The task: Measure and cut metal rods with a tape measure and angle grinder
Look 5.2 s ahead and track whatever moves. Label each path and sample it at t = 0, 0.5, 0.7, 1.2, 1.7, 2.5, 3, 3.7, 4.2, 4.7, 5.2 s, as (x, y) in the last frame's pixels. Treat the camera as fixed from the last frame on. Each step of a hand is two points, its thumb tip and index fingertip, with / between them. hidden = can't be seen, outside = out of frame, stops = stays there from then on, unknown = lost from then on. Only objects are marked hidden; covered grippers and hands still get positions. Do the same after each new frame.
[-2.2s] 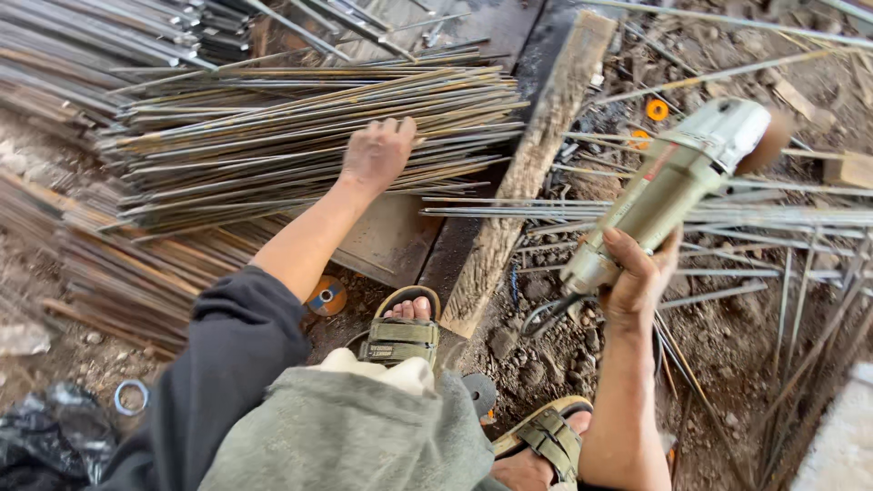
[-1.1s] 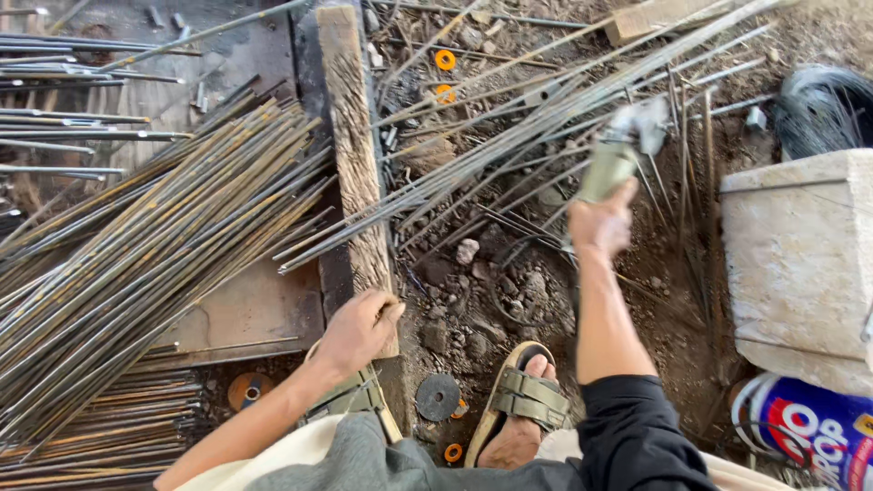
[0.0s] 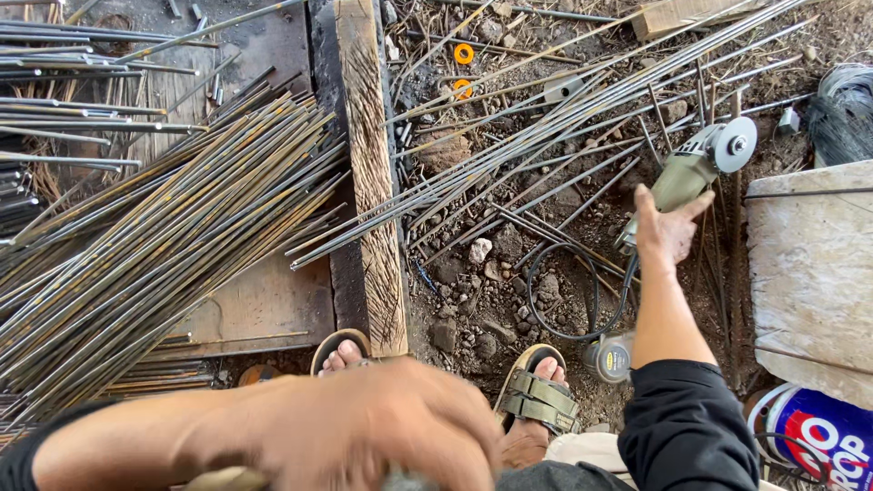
olive-green angle grinder: (686, 177) (642, 203) stops
tape measure with yellow blade: (611, 359) (611, 359) (611, 359) (601, 346) (595, 363) (531, 335) (431, 238) (499, 190) (486, 212) (471, 240) (449, 279)
short thin metal rod: hidden hidden hidden hidden hidden hidden hidden (119, 140) (149, 205) (219, 215) (252, 222)
right hand: (641, 187)/(714, 194) (662, 259)/(696, 241) (611, 353)/(631, 324) (582, 366)/(614, 337) (619, 382)/(597, 368) (547, 329)/(509, 317) (453, 263)/(425, 186) (520, 201)/(480, 136) unknown

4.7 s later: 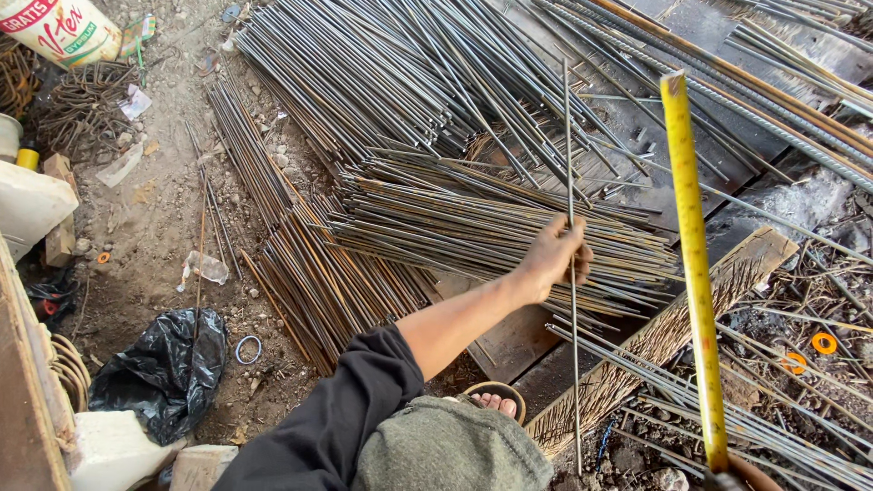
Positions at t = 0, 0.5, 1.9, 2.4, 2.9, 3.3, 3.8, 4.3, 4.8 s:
tape measure with yellow blade: (716, 477) (691, 486) outside outside outside outside outside outside outside
short thin metal rod: (572, 266) (584, 289) (506, 261) (496, 267) (491, 254) (504, 205) (518, 210) (518, 204) (516, 203)
left hand: (582, 222)/(586, 230) (592, 258)/(598, 260) (493, 210)/(489, 207) (459, 209)/(465, 208) (457, 188)/(461, 191) (475, 147)/(489, 151) (480, 147)/(497, 148) (483, 150)/(493, 145) (488, 145)/(502, 145)

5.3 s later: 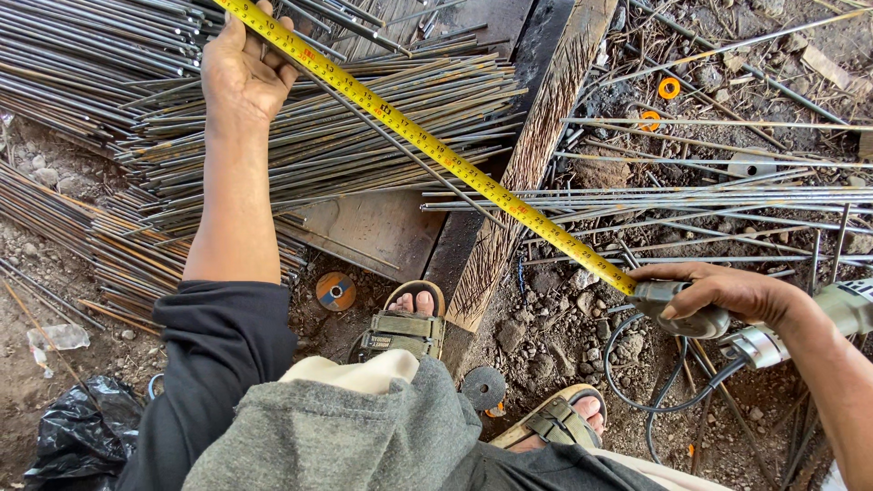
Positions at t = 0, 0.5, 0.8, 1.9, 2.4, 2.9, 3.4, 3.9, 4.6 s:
tape measure with yellow blade: (678, 308) (703, 321) (696, 327) (662, 342) (653, 341) (652, 346) (640, 352) (625, 297) (618, 99)
short thin metal rod: (316, 79) (320, 73) (322, 74) hidden hidden (308, 66) (336, 89) (331, 138) (379, 163)
right hand: (675, 315)/(627, 279) (704, 324)/(652, 294) (694, 329)/(643, 299) (663, 348)/(615, 317) (657, 348)/(605, 316) (650, 355)/(602, 318) (639, 357)/(597, 324) (629, 307)/(609, 272) (592, 57)/(594, 82)

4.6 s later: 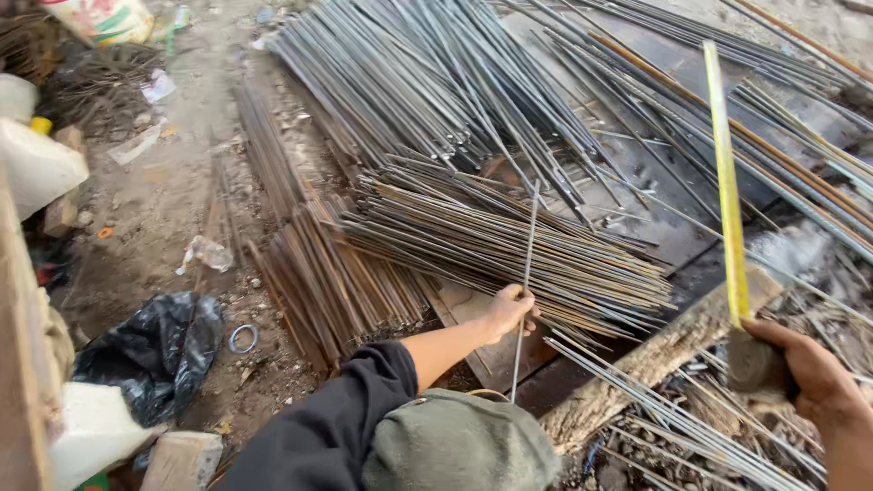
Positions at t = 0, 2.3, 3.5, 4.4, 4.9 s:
short thin metal rod: (525, 291) (588, 390) hidden outside outside
left hand: (532, 301)/(531, 301) (631, 438)/(607, 437) (603, 409)/(619, 377) (596, 414)/(618, 383) (599, 419)/(614, 389)
right hand: (746, 321)/(739, 340) outside unknown

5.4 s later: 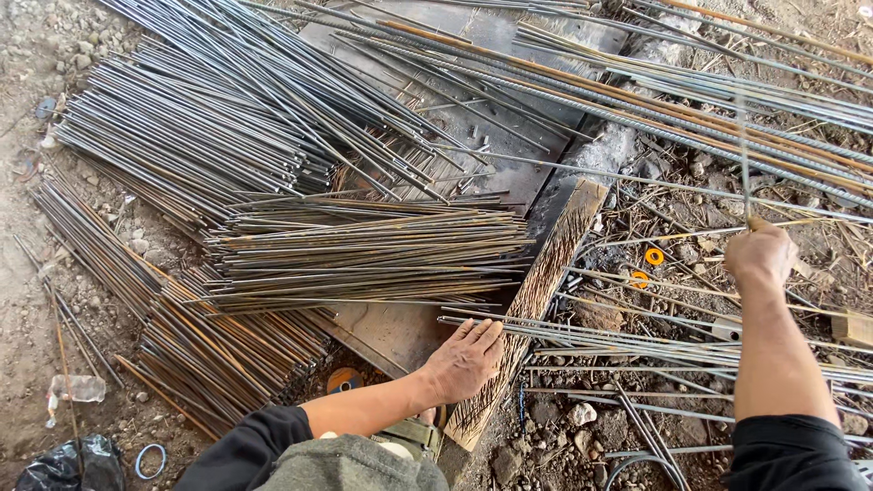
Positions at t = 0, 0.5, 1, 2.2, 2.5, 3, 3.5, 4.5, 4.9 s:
short thin metal rod: (746, 205) (607, 270) (614, 116) (584, 322) (607, 339) (596, 353) (589, 352) (590, 345) (602, 340)
left hand: (499, 369)/(505, 338) (504, 361)/(506, 323) (518, 369)/(513, 311) (536, 353)/(536, 313) (514, 334)/(498, 324) (516, 332)/(497, 334) (516, 332)/(497, 325) (514, 337)/(493, 334) (499, 339)/(477, 340)
right hand: (745, 250)/(749, 219) (632, 325)/(630, 319) (628, 155)/(621, 137) (701, 461)/(702, 485) (727, 465)/(735, 490) (684, 477)/(689, 480) (663, 486)/outside (664, 475)/(665, 475) (700, 449)/(702, 461)

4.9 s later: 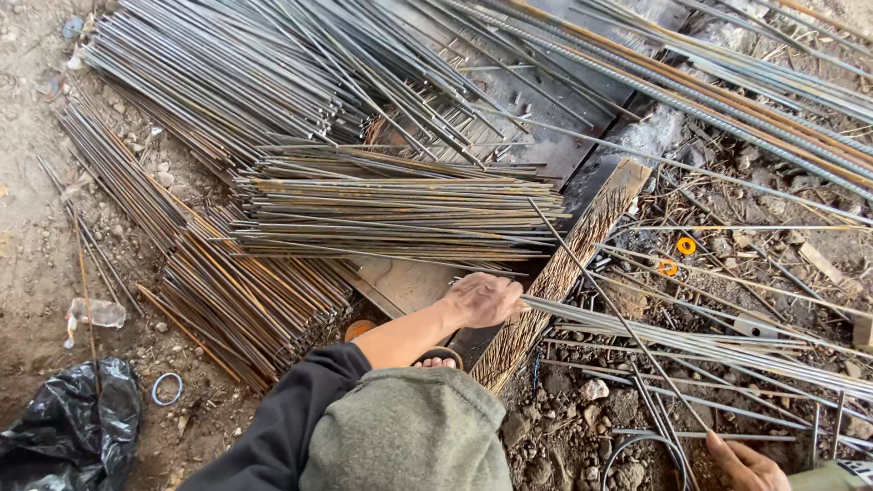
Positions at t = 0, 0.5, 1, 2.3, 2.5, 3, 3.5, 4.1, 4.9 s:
short thin metal rod: (622, 321) (600, 344) (566, 307) (518, 273) (516, 269) (515, 266) (501, 257) (427, 241) (412, 222)
bunch of long gray metal rods: (703, 345) (634, 335) (599, 330) (597, 285) (604, 286) (610, 289) (614, 286) (545, 272) (532, 262)
left hand: (525, 305)/(502, 304) (439, 298)/(426, 287) (475, 289)/(455, 300) (481, 253)/(484, 246) (480, 257)/(484, 242) (479, 259)/(483, 250) (475, 260)/(456, 252) (399, 241)/(379, 231) (505, 259)/(482, 252)
right hand: (709, 431)/(707, 443) (716, 447)/(720, 462) (684, 392)/(695, 416) (639, 327)/(638, 318) (634, 308)/(637, 303) (630, 302)/(633, 301) (620, 295)/(623, 296) (549, 291)/(562, 268) (695, 325)/(730, 314)

